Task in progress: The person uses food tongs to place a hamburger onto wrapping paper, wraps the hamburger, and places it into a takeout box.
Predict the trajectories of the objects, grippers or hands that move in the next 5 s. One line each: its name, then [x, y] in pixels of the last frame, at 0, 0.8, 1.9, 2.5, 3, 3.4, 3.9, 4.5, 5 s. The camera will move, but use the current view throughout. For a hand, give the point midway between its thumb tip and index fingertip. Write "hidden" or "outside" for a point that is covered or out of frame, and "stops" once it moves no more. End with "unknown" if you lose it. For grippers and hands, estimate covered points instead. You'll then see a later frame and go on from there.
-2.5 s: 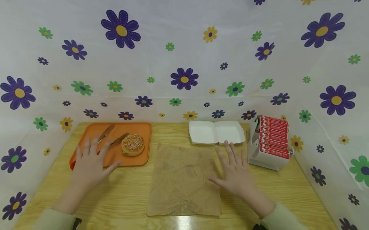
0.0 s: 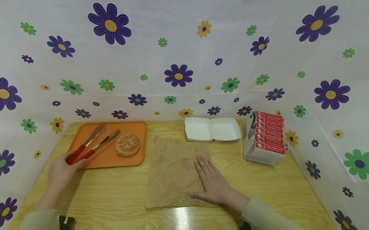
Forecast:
red-handled metal tongs: [89, 147] [91, 159] [98, 164] [98, 164] [98, 164] [101, 164] [102, 164] [101, 163] [103, 160]
sesame bun hamburger: [128, 144] [128, 144] [128, 144] [128, 144] [128, 144] [129, 143] [130, 143] [131, 143] [133, 137]
left hand: [85, 154] [85, 165] [93, 170] [93, 171] [92, 170] [97, 169] [102, 168] [100, 166] [101, 164]

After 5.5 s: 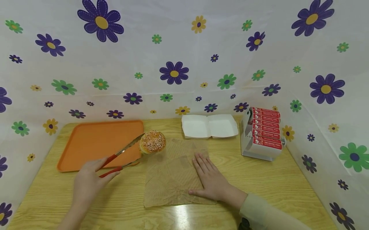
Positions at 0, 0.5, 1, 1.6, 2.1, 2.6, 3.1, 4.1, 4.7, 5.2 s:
red-handled metal tongs: [119, 162] [137, 167] [146, 172] [146, 174] [146, 173] [144, 172] [125, 168] [104, 150] stops
sesame bun hamburger: [153, 142] [170, 155] [179, 163] [180, 164] stops
left hand: [117, 164] [135, 168] [144, 172] [144, 174] [144, 172] [142, 171] [123, 169] [103, 153] [112, 142] [134, 139]

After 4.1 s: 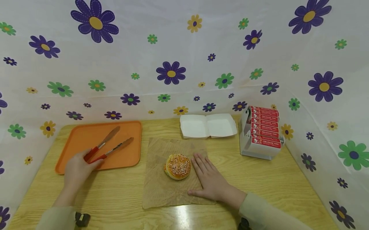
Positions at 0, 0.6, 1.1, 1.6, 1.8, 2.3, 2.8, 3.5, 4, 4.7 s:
left hand: [101, 154] [110, 144] [132, 140] [148, 141] [152, 142] [159, 144] [173, 151] [182, 166] [179, 174] unknown

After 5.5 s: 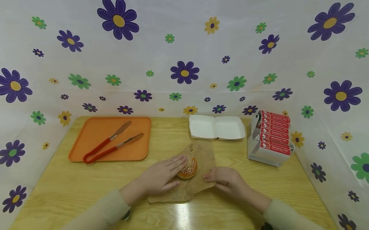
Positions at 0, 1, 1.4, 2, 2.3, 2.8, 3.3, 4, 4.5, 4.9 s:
brown wrapping paper: [188, 180] [184, 171] [185, 169] [186, 169] [186, 170] [186, 170] [187, 166] stops
right hand: [207, 180] [189, 157] [188, 152] [187, 154] [188, 154] [186, 152] [211, 144] [215, 146] [208, 145] [206, 144]

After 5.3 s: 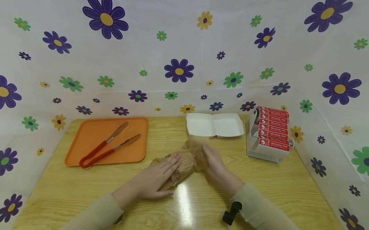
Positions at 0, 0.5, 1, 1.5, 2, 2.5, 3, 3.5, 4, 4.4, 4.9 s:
brown wrapping paper: [184, 164] [183, 166] [180, 170] [179, 172] [178, 171] [179, 169] [180, 168] [180, 169] [180, 169] [175, 170] [174, 170]
left hand: [179, 174] [179, 175] [179, 175] [177, 173] [175, 175] [175, 176] [179, 176] [180, 175] [176, 176] [159, 175] [161, 177]
right hand: [201, 145] [192, 150] [185, 155] [180, 165] [180, 165] [178, 163] [181, 161] stops

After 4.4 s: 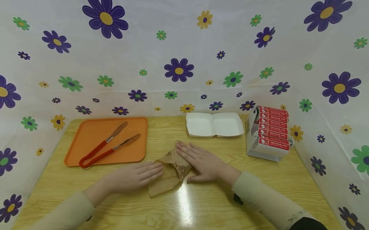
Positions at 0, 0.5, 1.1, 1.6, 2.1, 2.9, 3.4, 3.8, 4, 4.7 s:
brown wrapping paper: [175, 170] [174, 169] [175, 168] [175, 168] [175, 168] [180, 164] [181, 162] [184, 160] [185, 159] [181, 161]
left hand: [159, 174] [161, 177] [165, 178] [162, 181] [163, 169] [179, 149] [180, 147] [183, 147] stops

